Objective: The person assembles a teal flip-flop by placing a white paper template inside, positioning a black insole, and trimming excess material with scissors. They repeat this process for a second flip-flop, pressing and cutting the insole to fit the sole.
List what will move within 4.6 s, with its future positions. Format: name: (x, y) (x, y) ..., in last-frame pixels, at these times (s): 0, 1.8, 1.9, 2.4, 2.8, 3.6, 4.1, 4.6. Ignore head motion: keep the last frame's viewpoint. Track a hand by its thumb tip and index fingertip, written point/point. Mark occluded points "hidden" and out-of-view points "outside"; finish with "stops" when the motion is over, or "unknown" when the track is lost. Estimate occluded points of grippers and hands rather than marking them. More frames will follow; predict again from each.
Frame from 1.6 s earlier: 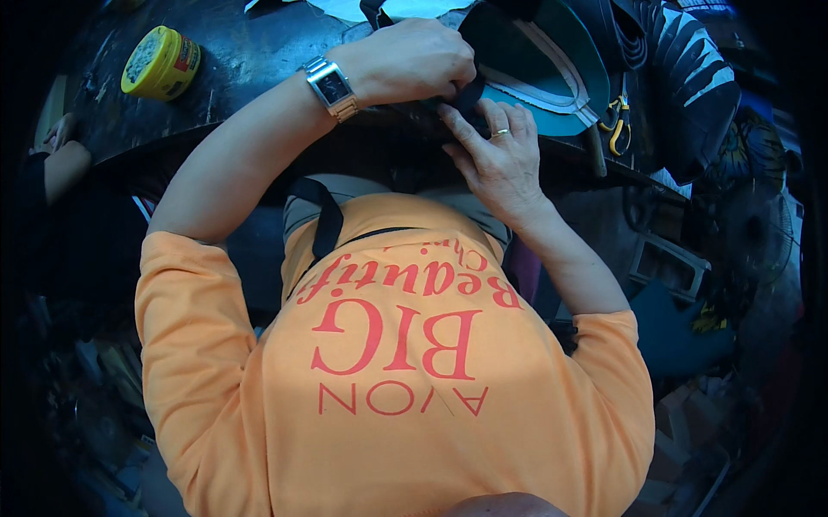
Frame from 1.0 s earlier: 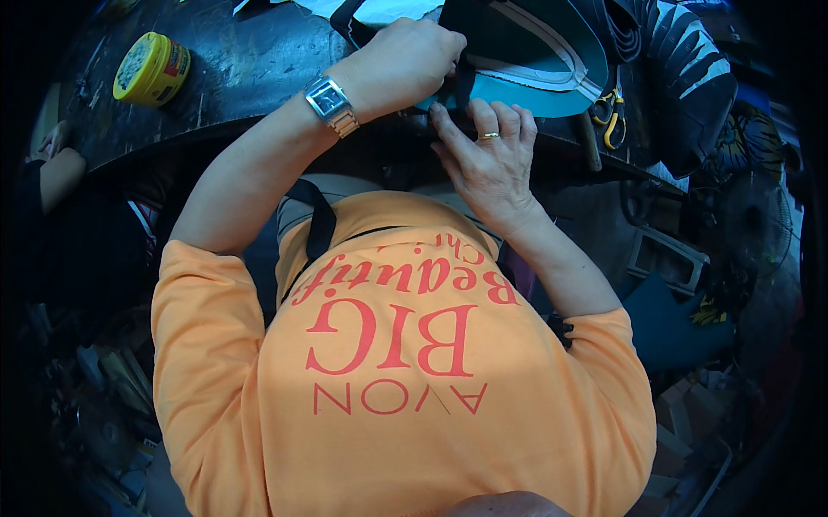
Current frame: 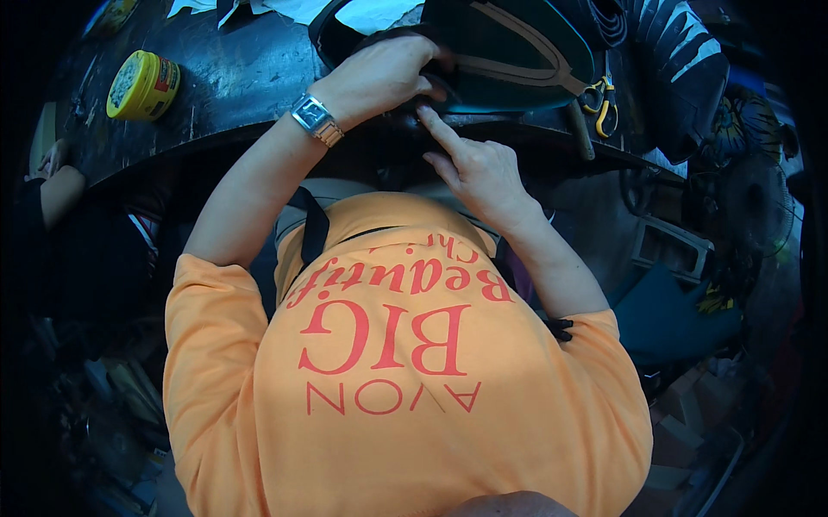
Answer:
teal-lined black shoe upper: (498, 54) (464, 78) (465, 79) (458, 71) (451, 74) (446, 84) stops
yellow and black scissors: (603, 96) (634, 116) (617, 136) (458, 156) (461, 159) (470, 154) (462, 161) (547, 139)
left hand: (440, 77)/(441, 61) (402, 71)/(410, 55) (408, 64)/(415, 48) (397, 73)/(408, 56) (373, 101)/(390, 91) (359, 104)/(375, 97) (361, 104)/(375, 98) (379, 109)/(391, 92)
right hand: (430, 157)/(421, 106) (630, 128)/(625, 110) (623, 186)/(586, 128) (512, 168)/(459, 170) (503, 170)/(466, 181) (513, 156)/(484, 173) (491, 174)/(463, 162) (541, 172)/(553, 130)

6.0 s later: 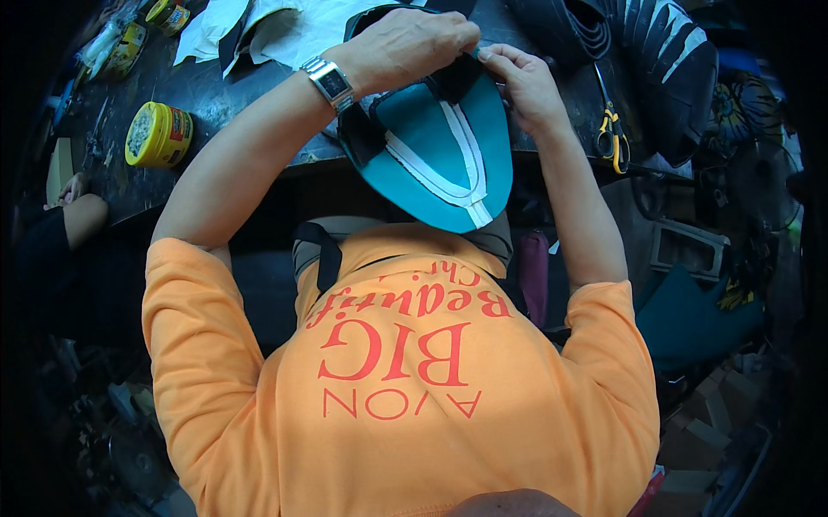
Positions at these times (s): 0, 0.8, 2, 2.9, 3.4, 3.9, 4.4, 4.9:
teal-lined black shoe upper: (430, 129) (426, 145) (447, 152) (450, 143) (449, 145) (447, 145) (448, 143) (446, 136)
yellow and black scissors: (611, 123) (611, 123) (611, 123) (610, 117) (571, 163) (532, 160) (531, 164) (633, 146)
left hand: (454, 61)/(452, 49) (452, 76)/(458, 65) (461, 103)/(471, 94) (467, 89)/(473, 84) (467, 86)/(467, 83) (485, 85)/(477, 83) (490, 82)/(482, 79) (423, 58)/(430, 9)
right hand: (481, 55)/(471, 56) (478, 64)/(469, 66) (484, 66)/(485, 73) (615, 140)/(622, 120) (585, 200)/(591, 165) (553, 202)/(554, 164) (550, 200)/(545, 167) (615, 171)/(634, 159)

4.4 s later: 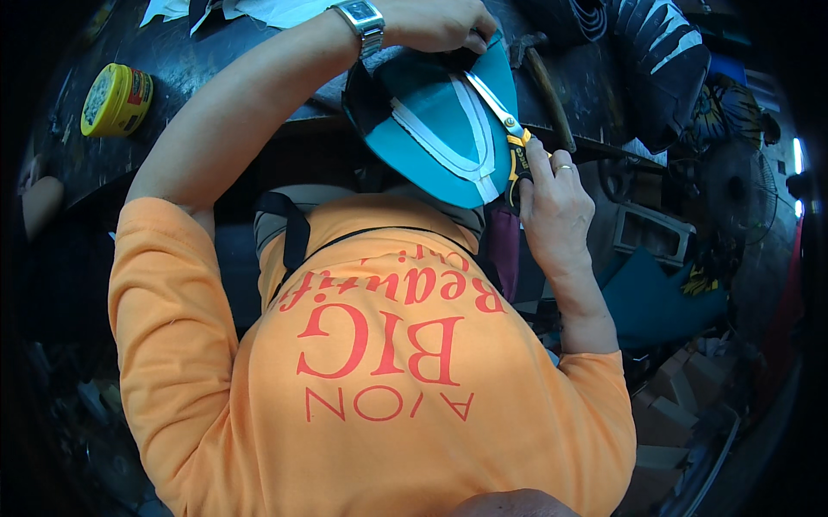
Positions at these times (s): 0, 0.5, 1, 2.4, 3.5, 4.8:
teal-lined black shoe upper: (433, 109) (441, 98) (424, 91) (431, 99) stops
yellow and black scissors: (517, 137) (621, 130) (602, 100) (604, 110) stops
white lining with black tongue piece: hidden hidden hidden outside outside (441, 95)
left hand: (481, 51)/(472, 47) (426, 13)/outside (350, 70)/(344, 23) (240, 11)/outside outside (440, 10)/outside
right hand: (534, 175)/(533, 141) (600, 152)/(619, 142) (598, 115)/(610, 112) outside unknown

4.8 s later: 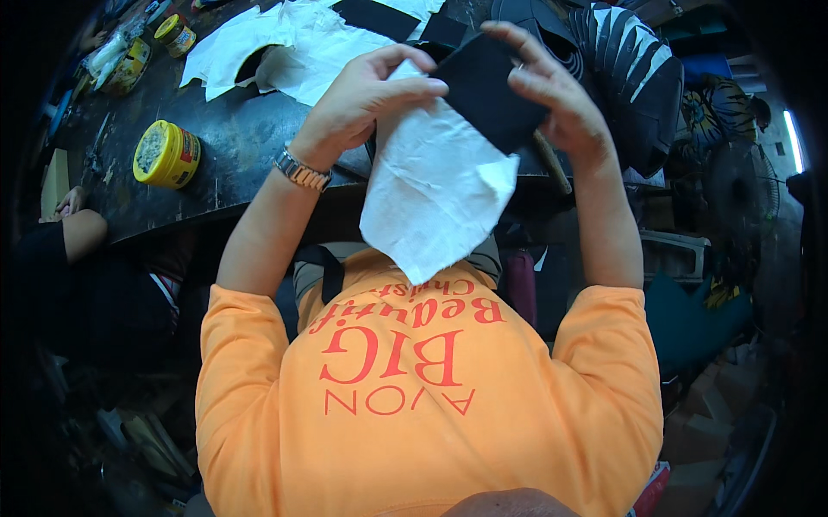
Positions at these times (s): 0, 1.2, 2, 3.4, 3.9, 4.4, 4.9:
white lining with black tongue piece: (446, 162) (433, 201) (424, 191) (438, 189) (437, 162) (435, 174) (435, 177)
left hand: (437, 93)/(439, 72) (402, 223)/(405, 200) (405, 215)/(409, 192) (388, 199)/(392, 179) (397, 149)/(394, 98) (399, 166)/(407, 153) (394, 154)/(398, 144)
right hand: (503, 92)/(490, 36) (527, 134)/(529, 122) (519, 173)/(498, 117) (473, 180)/(463, 161) (472, 134)/(480, 100) (477, 147)/(467, 139) (475, 143)/(467, 133)

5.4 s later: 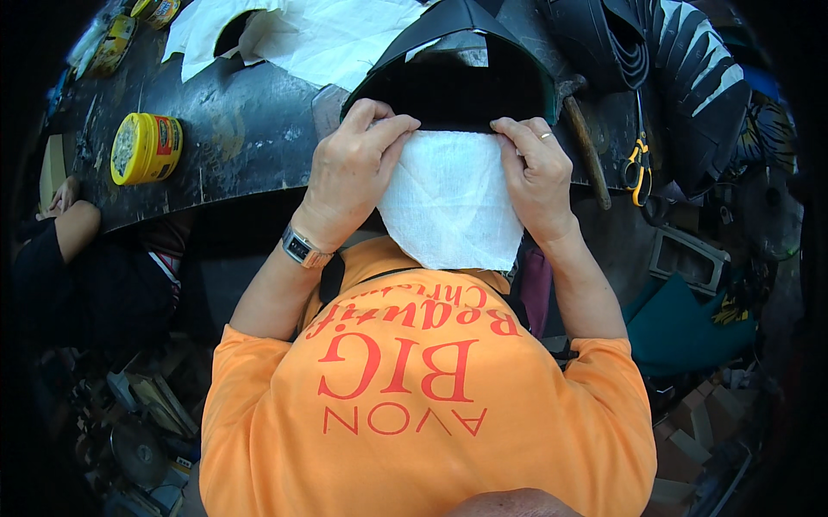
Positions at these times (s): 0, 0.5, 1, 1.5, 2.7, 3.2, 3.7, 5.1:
white lining with black tongue piece: (453, 174) (453, 172) (449, 174) (451, 171) (453, 170) (456, 168) (459, 168) (488, 173)
left hand: (401, 135)/(409, 122) (402, 147)/(413, 137) (400, 132)/(406, 119) (399, 132)/(404, 119) (378, 128)/(380, 88) (374, 129)/(386, 105) (381, 136)/(400, 119) (480, 126)/(477, 86)
right hand: (505, 137)/(498, 123) (513, 140)/(507, 127) (509, 137)/(501, 119) (510, 134)/(504, 121) (522, 131)/(542, 107) (524, 126)/(541, 106) (526, 124)/(529, 107) (522, 132)/(531, 110)

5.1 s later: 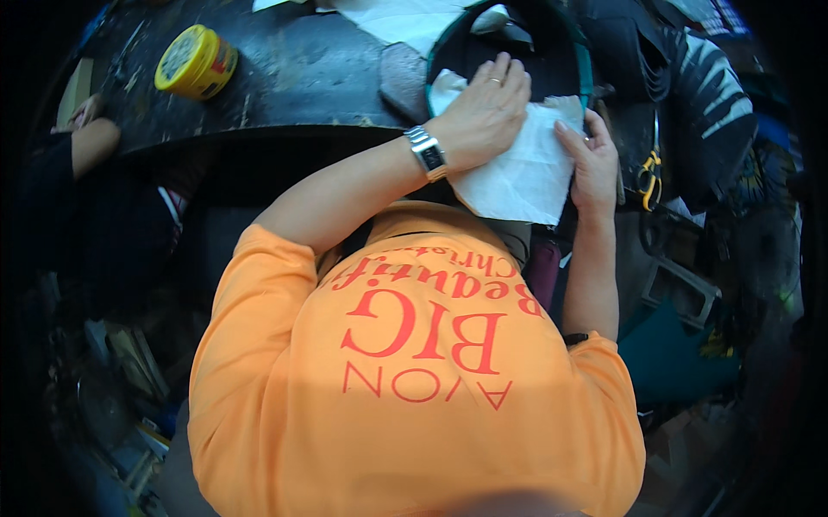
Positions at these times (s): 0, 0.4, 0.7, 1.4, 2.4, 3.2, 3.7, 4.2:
teal-lined black shoe upper: (511, 65) (508, 62) (499, 57) (383, 81) (494, 69) stops
white lining with black tongue piece: (520, 155) (516, 153) (510, 151) (343, 212) (470, 167) (475, 173) stops
left hand: (520, 110)/(521, 76) (524, 108)/(525, 71) (521, 99)/(522, 61) (345, 59)/(411, 35) (495, 140)/(511, 92) (493, 149)/(518, 132) (491, 144)/(523, 121) (490, 146)/(520, 114)
right hand: (555, 122)/(564, 107) (566, 122)/(543, 107) (552, 116)/(536, 93) (427, 170)/(410, 101) (569, 137)/(554, 103) (552, 109)/(552, 101) (538, 137)/(550, 103) (547, 140)/(543, 124)

